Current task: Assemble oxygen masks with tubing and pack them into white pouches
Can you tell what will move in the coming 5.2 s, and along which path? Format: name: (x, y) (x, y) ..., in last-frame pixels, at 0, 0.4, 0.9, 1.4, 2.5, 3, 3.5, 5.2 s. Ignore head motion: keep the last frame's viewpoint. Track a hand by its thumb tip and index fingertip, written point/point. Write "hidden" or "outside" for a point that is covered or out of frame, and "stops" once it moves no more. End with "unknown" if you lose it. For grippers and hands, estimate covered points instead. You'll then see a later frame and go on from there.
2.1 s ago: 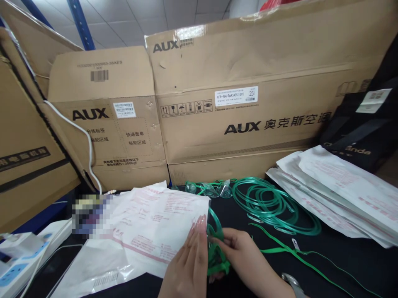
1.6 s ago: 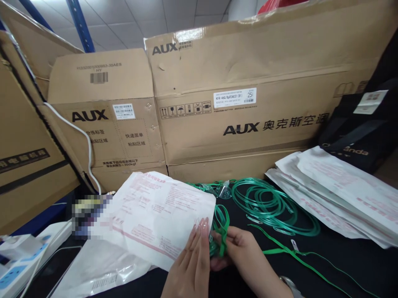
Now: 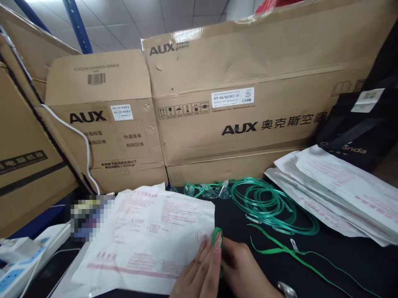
white pouch with red print: (155, 242) (158, 242) (161, 253) (189, 216) (193, 238) (203, 224) (210, 222) (212, 241)
green oxygen mask with tubing: (217, 243) (230, 252) (237, 273) hidden hidden hidden hidden hidden
left hand: (211, 268)/(220, 246) (217, 271)/(231, 255) (230, 280)/(240, 274) (133, 194)/(129, 187) (150, 201)/(157, 199) (124, 199)/(166, 195) (206, 242)/(210, 269) (163, 211)/(176, 209)
right hand: (205, 251)/(199, 257) (208, 240)/(208, 258) (213, 276)/(213, 269) (226, 223)/(219, 219) (226, 257)/(211, 226) unknown

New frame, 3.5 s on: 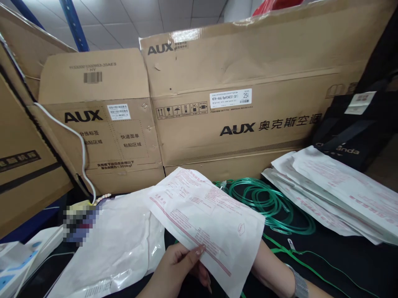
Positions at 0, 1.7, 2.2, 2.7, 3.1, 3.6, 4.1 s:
white pouch with red print: (208, 223) (210, 242) (213, 246) (205, 239) (193, 223) (206, 237) (206, 232)
left hand: (204, 244)/(208, 271) (161, 212)/(174, 211) (165, 216)/(177, 214) (165, 214)/(173, 206) (158, 210)/(164, 200) (166, 216)/(175, 208) (162, 213)/(168, 204)

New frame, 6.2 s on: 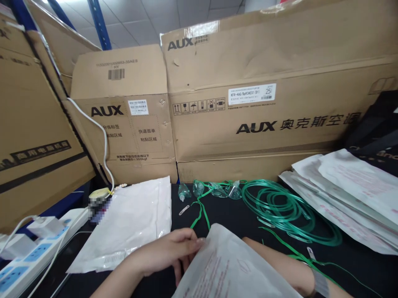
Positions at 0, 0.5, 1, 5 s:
white pouch with red print: (230, 272) (217, 266) (220, 263) (322, 217)
left hand: (203, 240)/(198, 253) (205, 229)/(209, 242) (207, 228)/(210, 241) (174, 208)/(183, 202)

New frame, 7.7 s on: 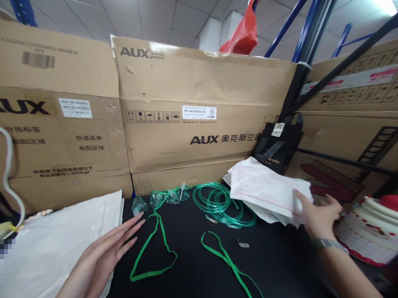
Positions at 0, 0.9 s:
white pouch with red print: (269, 187) (252, 202)
right hand: (293, 191)/(328, 194) (265, 222)/(245, 200)

